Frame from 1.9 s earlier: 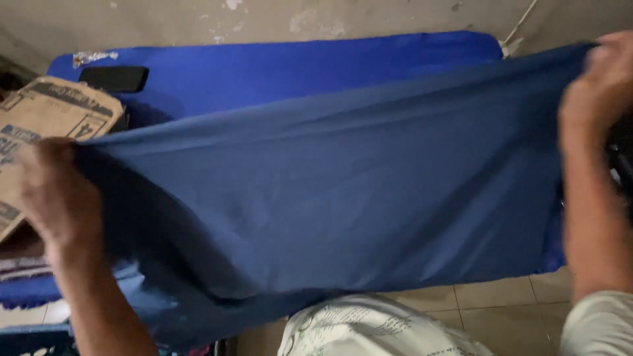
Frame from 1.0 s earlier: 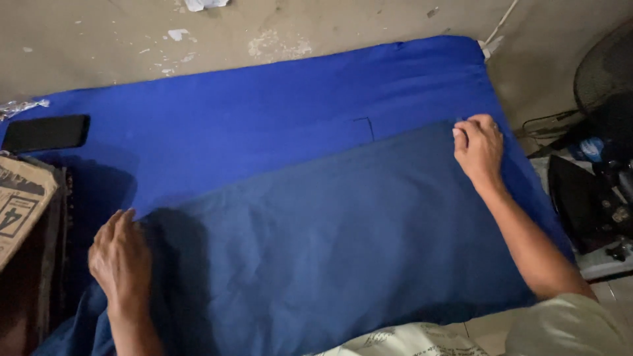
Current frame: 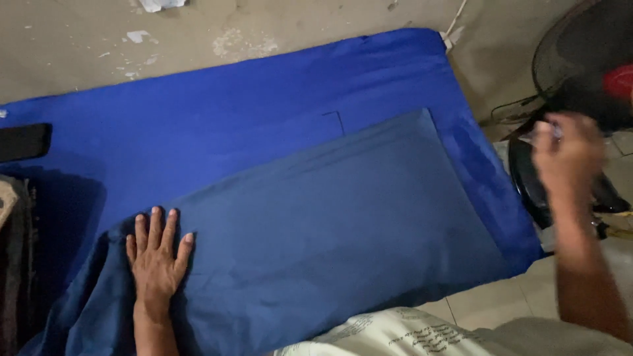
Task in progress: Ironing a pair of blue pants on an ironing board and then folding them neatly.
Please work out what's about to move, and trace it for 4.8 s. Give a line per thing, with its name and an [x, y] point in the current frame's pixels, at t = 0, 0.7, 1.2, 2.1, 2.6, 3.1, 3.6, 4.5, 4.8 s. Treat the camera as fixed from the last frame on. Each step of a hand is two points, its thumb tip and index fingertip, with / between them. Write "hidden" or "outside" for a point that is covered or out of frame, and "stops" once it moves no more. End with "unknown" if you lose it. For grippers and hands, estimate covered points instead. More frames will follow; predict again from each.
blue pants: [292, 242] [274, 255] [265, 256] [265, 258] [270, 250] [269, 245] [264, 256] [258, 270] [270, 290]
black steam iron with yellow hose: [549, 183] [560, 163] [329, 208] [352, 158] [421, 127] [456, 109] [350, 166] [195, 230] [228, 277]
left hand: [189, 239]/[172, 212] [190, 239]/[173, 212] [187, 232]/[172, 209] [171, 234]/[161, 210] [171, 234]/[163, 211] [172, 234]/[163, 211] [178, 229]/[167, 208] [133, 270]/[122, 249] [135, 267]/[124, 245]
right hand: [539, 126]/[545, 121] [568, 146]/[575, 160] [326, 214]/[331, 186] [334, 137]/[357, 131] [418, 97]/[434, 104] [452, 70]/[468, 91] [352, 138]/[370, 141] [145, 225]/[184, 209] [203, 292]/[221, 263]

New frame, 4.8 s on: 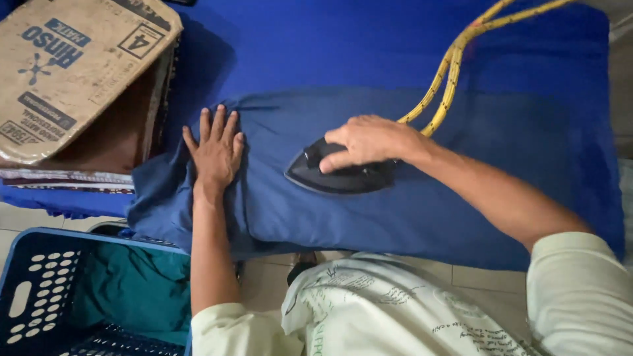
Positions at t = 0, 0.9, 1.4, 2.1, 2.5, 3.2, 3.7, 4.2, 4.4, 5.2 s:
blue pants: [341, 206] [330, 172] [336, 168] [328, 166] [331, 168] [332, 168] [332, 173] [337, 186] [325, 182] [325, 172]
black steam iron with yellow hose: [338, 168] [507, 226] [605, 207] [426, 201] [470, 149] [593, 122] [618, 144] [358, 141] [289, 115] [348, 226]
right hand: [321, 169]/[331, 156] [520, 209]/[541, 203] outside [423, 195]/[446, 183] [464, 124]/[489, 135] [619, 75]/[621, 112] [623, 89]/outside [343, 112]/[371, 117] [255, 80]/[295, 87] [330, 217]/[360, 206]

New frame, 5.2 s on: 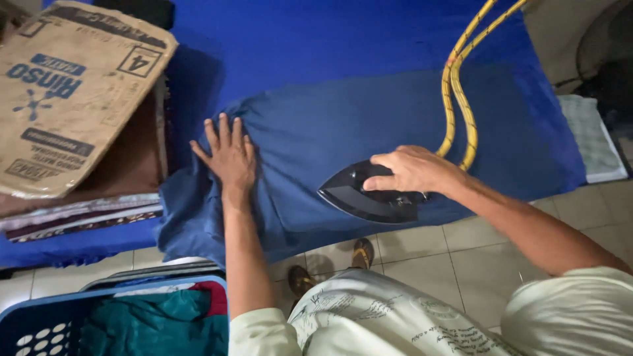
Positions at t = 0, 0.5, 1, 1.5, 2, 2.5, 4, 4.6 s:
blue pants: [331, 158] [334, 158] [339, 151] [338, 156] [342, 161] [360, 144] [370, 108] [365, 126]
black steam iron with yellow hose: [374, 193] [506, 159] [569, 140] [606, 126] [606, 124] [610, 124] [608, 121] [613, 117]
left hand: [246, 141]/[238, 121] [243, 142]/[235, 125] [238, 146]/[230, 129] [239, 148]/[231, 127] [235, 143]/[227, 125] [247, 134]/[233, 114] [310, 125]/[297, 100] [307, 132]/[293, 110]
right hand: [363, 183]/[381, 171] [517, 121]/[530, 150] [586, 101]/[595, 130] [630, 86]/outside [618, 87]/[629, 93] [508, 99]/[514, 104] [632, 88]/outside [624, 92]/[629, 109]

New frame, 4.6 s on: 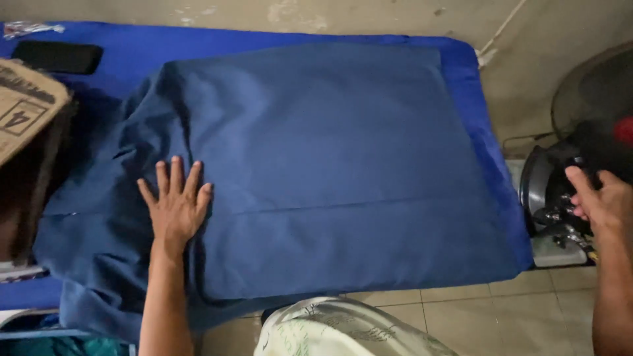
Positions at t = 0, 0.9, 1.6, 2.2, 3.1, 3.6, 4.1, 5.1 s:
blue pants: [282, 183] [290, 196] [282, 179] [279, 180] [278, 170] [277, 185] [278, 181] [274, 176]
black steam iron with yellow hose: [559, 193] [249, 158] [434, 132] [510, 168] [247, 212] [348, 214] [487, 197] [549, 212]
left hand: [209, 189]/[197, 164] [188, 181]/[169, 157] [195, 187]/[163, 162] [196, 188]/[168, 163] [162, 189]/[135, 165] [176, 223]/[163, 199] [173, 227]/[160, 202] [165, 218]/[153, 197]
right hand: [571, 167]/[578, 185] [209, 138]/[239, 130] [433, 91]/[449, 109] [509, 131]/[527, 154] [207, 199]/[243, 185] [325, 196]/[355, 191] [493, 167]/[514, 188] [569, 177]/[573, 202]

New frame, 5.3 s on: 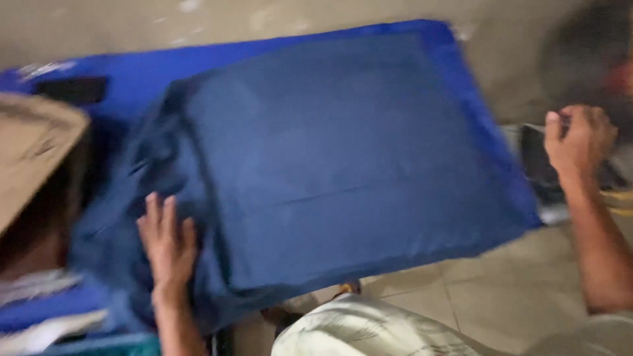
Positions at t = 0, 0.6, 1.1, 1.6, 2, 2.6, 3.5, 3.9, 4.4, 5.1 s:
blue pants: [292, 168] [271, 180] [284, 215] [382, 296] outside [292, 167] [291, 159] [301, 169] [302, 177] [316, 182]
left hand: [187, 226]/[170, 203] [115, 352]/[115, 337] [150, 325]/[154, 306] outside outside [165, 67]/[110, 24] [215, 137]/[211, 116] [179, 261]/[159, 263] [135, 272]/[127, 256] [127, 285]/[126, 271]
right hand: [549, 116]/[560, 113] [145, 127]/[135, 117] [245, 177]/[245, 166] outside outside [421, 32]/outside [405, 117]/[408, 101] [467, 227]/[476, 230] [510, 228]/[520, 225] [532, 223]/[539, 217]

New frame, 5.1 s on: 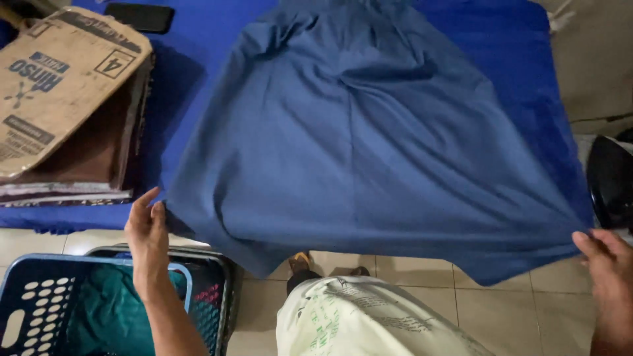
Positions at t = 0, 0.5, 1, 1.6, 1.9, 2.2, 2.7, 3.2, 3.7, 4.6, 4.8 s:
blue pants: [356, 143] [351, 137] [355, 131] [357, 141] [354, 139] [364, 132] [376, 137] [380, 141] [369, 136] [335, 135] [340, 126]
left hand: [158, 203]/[159, 191] [158, 200]/[161, 188] [175, 193]/[169, 173] [206, 175]/[200, 151] [207, 175]/[193, 150] [206, 168]/[205, 163] [174, 217]/[171, 204] [192, 240]/[183, 231] [267, 163]/[260, 135] [287, 86]/[287, 66] [286, 66]/[285, 48]
right hand: [579, 234]/[588, 230] [582, 233]/[589, 230] [575, 223]/[582, 241] [486, 177]/[495, 160] [474, 179]/[483, 159] [488, 176]/[499, 156] [535, 187]/[549, 175] [527, 176]/[533, 175] [493, 176]/[496, 157] [455, 66]/[468, 66] [448, 39]/[460, 41]

